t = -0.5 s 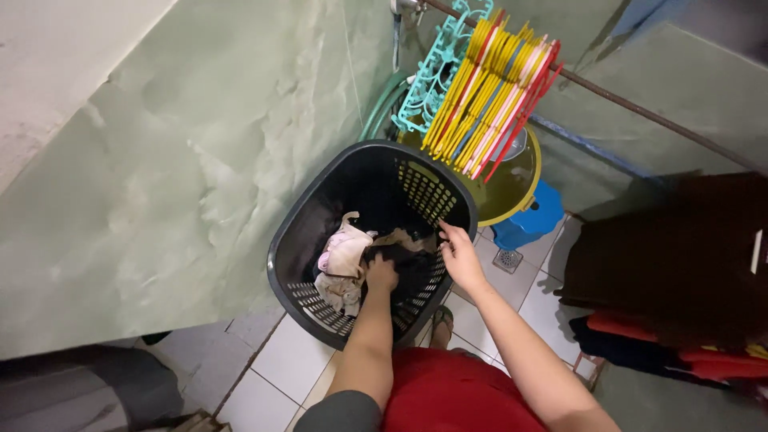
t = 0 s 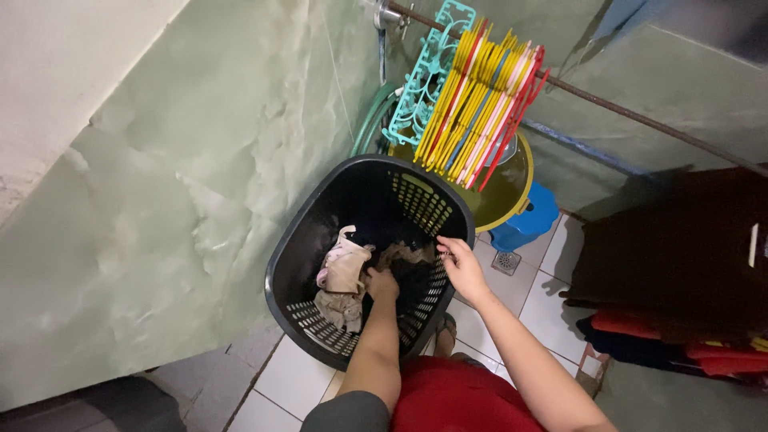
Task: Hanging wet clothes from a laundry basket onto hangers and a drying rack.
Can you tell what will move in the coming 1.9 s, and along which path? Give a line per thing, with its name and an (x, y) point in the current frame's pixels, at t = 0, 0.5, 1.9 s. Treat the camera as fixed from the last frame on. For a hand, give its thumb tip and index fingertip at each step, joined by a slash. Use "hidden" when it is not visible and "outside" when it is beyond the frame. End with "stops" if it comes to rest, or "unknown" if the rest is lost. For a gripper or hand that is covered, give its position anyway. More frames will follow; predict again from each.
brown and dark grey garment: (403, 254) (403, 232) (363, 221)
left hand: (390, 279)/(385, 273) (394, 227)/(397, 229) (379, 271)/(373, 252)
right hand: (445, 255)/(438, 238) (433, 248)/(428, 234) (432, 241)/(426, 229)

